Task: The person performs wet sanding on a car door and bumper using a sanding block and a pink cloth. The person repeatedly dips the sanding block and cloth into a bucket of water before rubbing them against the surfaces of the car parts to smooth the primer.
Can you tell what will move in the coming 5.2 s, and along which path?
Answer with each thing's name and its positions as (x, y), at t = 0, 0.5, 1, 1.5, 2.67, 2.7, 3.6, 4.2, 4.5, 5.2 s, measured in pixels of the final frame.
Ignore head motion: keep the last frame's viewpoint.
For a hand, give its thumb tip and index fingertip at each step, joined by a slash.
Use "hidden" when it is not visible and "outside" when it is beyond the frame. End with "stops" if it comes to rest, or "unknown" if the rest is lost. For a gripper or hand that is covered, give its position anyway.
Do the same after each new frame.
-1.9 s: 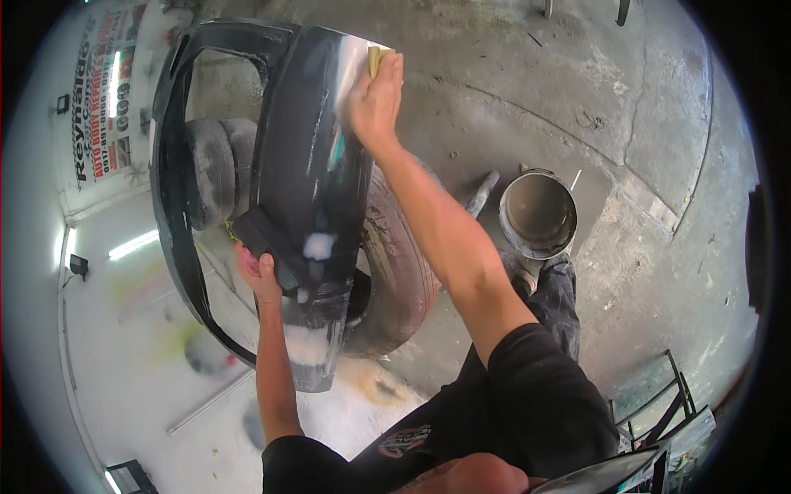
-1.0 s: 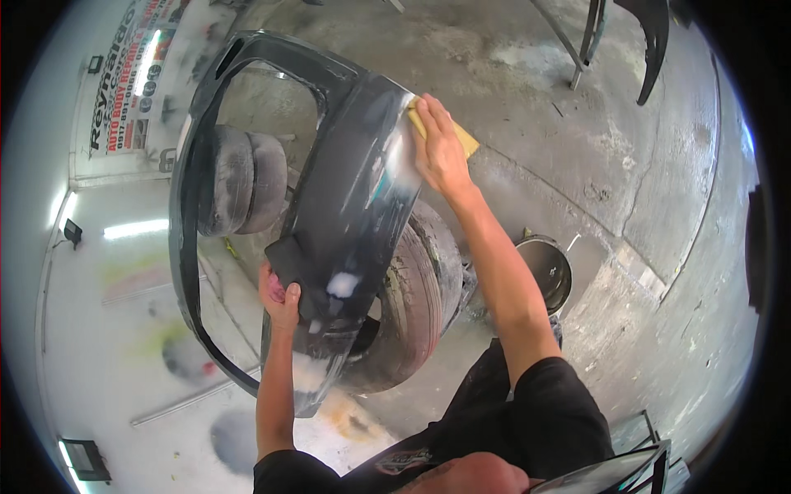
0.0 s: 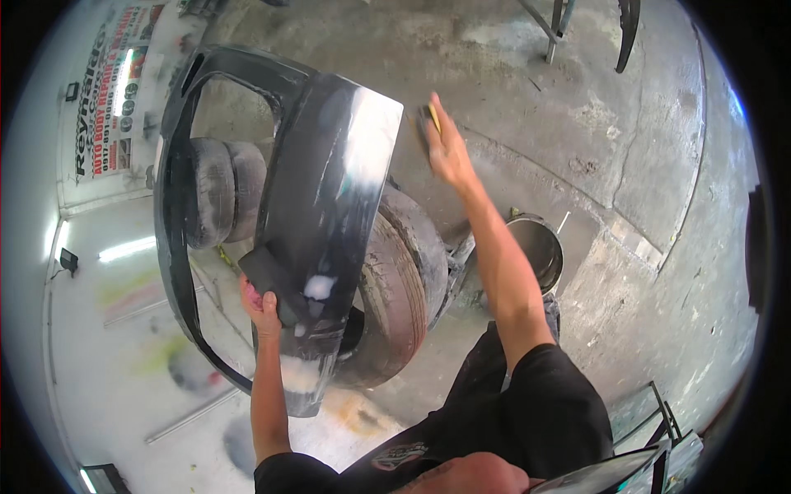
yellow sanding block: (431, 126) (432, 143) (436, 129) (420, 87) (384, 104) (396, 110) (429, 129) (421, 112) (397, 117) (414, 125)
right hand: (428, 123)/(434, 95) (416, 117)/(401, 104) (410, 112)/(394, 103) (422, 88)/(419, 70) (376, 113)/(367, 86) (382, 116)/(374, 91) (410, 100)/(397, 99) (399, 93)/(401, 97) (404, 119)/(391, 94) (394, 133)/(392, 101)

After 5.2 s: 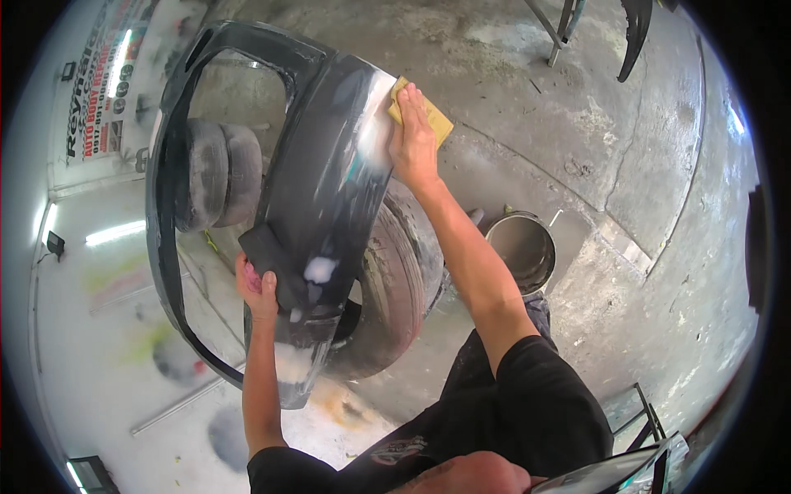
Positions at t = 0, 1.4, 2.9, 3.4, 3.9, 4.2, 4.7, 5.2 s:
yellow sanding block: (421, 114) (385, 162) (373, 126) (328, 194) (311, 295) (287, 331) (294, 328) (275, 341)
pink cloth: (251, 278) (247, 281) (263, 264) (267, 252) (263, 325) (256, 365) (271, 335) (275, 334)
dark gray sandpaper sheet: (273, 263) (268, 267) (278, 237) (284, 243) (275, 323) (265, 354) (287, 328) (275, 331)
left hand: (269, 271)/(247, 248) (263, 274)/(243, 253) (283, 260)/(259, 241) (285, 250)/(263, 233) (280, 323)/(250, 309) (255, 360)/(253, 338) (271, 335)/(267, 316) (285, 337)/(278, 327)
right hand: (401, 120)/(402, 88) (370, 183)/(383, 151) (335, 152)/(331, 118) (312, 215)/(296, 187) (300, 309)/(281, 289) (275, 343)/(264, 322) (264, 328)/(266, 298) (281, 348)/(254, 338)

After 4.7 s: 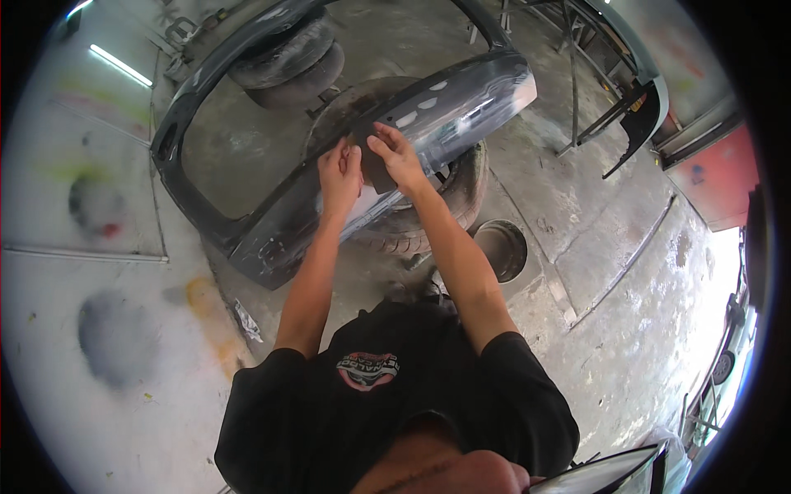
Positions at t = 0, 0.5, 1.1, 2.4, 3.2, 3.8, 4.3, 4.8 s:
yellow sanding block: (383, 161) (374, 152) (420, 207) (495, 262) hidden hidden (507, 302) (545, 343)
pink cloth: (345, 158) (334, 168) (402, 181) hidden (448, 307) (468, 291) (490, 273) (454, 116)
dark gray sandpaper sheet: (374, 158) (360, 154) (422, 186) (496, 263) hidden hidden (507, 291) (543, 342)
left hand: (361, 151)/(352, 142) (348, 173)/(338, 165) (425, 190)/(410, 152) (472, 276)/(470, 272) (450, 312)/(448, 312) (440, 287)/(441, 281) (489, 257)/(496, 264) (467, 128)/(469, 106)
right hand: (368, 137)/(372, 126) (362, 167)/(361, 134) (424, 190)/(434, 168) (488, 264)/(503, 260) (464, 284)/(477, 289) (441, 296)/(448, 300) (513, 294)/(512, 286) (553, 336)/(554, 334)

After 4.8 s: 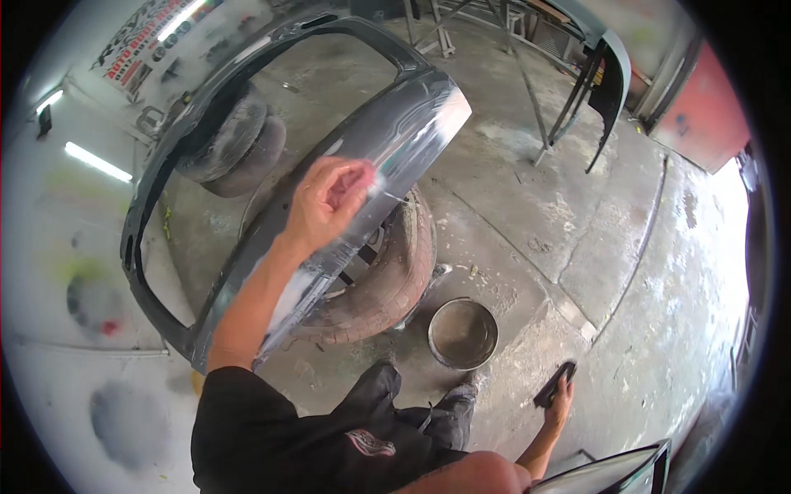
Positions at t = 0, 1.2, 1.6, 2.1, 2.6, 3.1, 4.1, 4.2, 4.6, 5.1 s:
yellow sanding block: (556, 384) (498, 218) (323, 183) (313, 179) (312, 201) (310, 210) (362, 129) (325, 170) (334, 165) (302, 216)
pink cloth: (347, 184) (349, 197) (291, 213) (275, 202) (272, 194) (265, 192) (276, 189) (267, 189) (273, 186) (268, 192)
dark gray sandpaper sheet: (554, 384) (502, 218) (322, 179) (312, 174) (312, 194) (311, 202) (359, 124) (326, 164) (336, 159) (301, 209)
left hand: (366, 193)/(364, 164) (357, 221)/(364, 207) (285, 214)/(287, 196) (274, 201)/(274, 187) (274, 195)/(272, 181) (259, 191)/(262, 179) (263, 186)/(271, 173) (258, 191)/(266, 177) stops
right hand: (564, 376)/(566, 371) (487, 228)/(512, 209) (326, 206)/(331, 166) (314, 198)/(319, 154) (313, 220)/(318, 178) (314, 226)/(320, 186) (353, 145)/(368, 113) (324, 192)/(335, 156) (333, 188)/(347, 151) (298, 225)/(309, 191)

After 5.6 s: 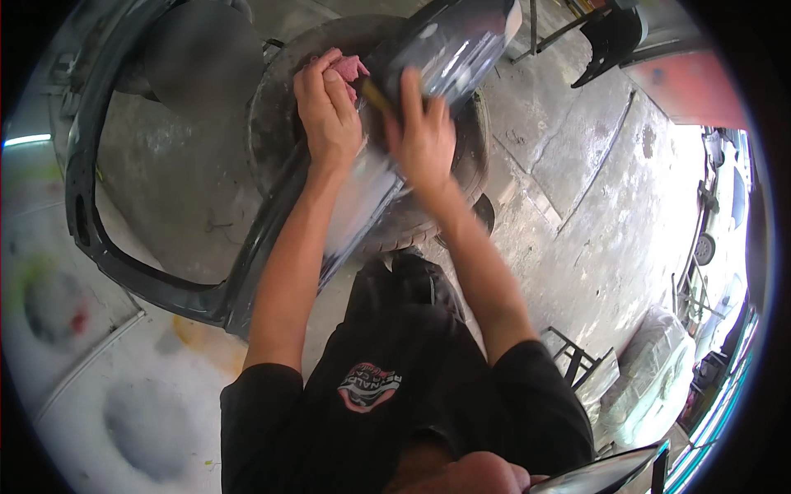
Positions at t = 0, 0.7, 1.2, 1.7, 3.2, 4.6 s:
yellow sanding block: (391, 91) (399, 114) (394, 93) (387, 92) (392, 120) (435, 24)
dark gray sandpaper sheet: (393, 84) (398, 108) (396, 87) (389, 84) (391, 114) (435, 18)
right hand: (388, 115)/(410, 69) (391, 127)/(418, 84) (393, 119)/(414, 70) (388, 114)/(407, 70) (384, 147)/(402, 101) (425, 52)/(446, 18)

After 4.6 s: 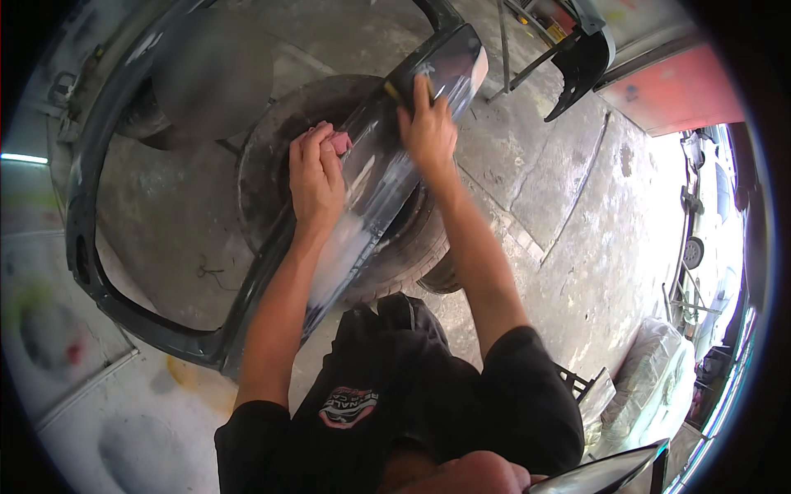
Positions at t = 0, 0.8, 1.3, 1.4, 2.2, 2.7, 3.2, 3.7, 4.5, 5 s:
yellow sanding block: (408, 88) (423, 80) (406, 78) (383, 89) (389, 119) (426, 83) (397, 114) (391, 100) (477, 234) (472, 238)
pink cloth: (337, 142) (340, 140) (343, 139) (335, 141) (335, 142) (351, 140) (342, 140) (337, 141) (379, 96) (379, 129)
dark gray sandpaper sheet: (408, 82) (421, 74) (402, 73) (381, 83) (388, 113) (425, 77) (396, 108) (390, 93) (477, 229) (464, 235)
left hand: (327, 144)/(328, 129) (333, 141)/(335, 127) (334, 139)/(335, 125) (327, 141)/(329, 127) (329, 143)/(329, 130) (343, 138)/(343, 124) (335, 139)/(335, 125) (330, 141)/(329, 130) (387, 113)/(391, 91) (377, 125)/(385, 109)
right hand: (399, 115)/(417, 81) (408, 103)/(430, 69) (392, 97)/(413, 62) (376, 108)/(394, 73) (383, 138)/(398, 103) (417, 102)/(438, 73) (391, 138)/(409, 101) (386, 124)/(401, 83) (464, 246)/(494, 218) (481, 227)/(465, 213)

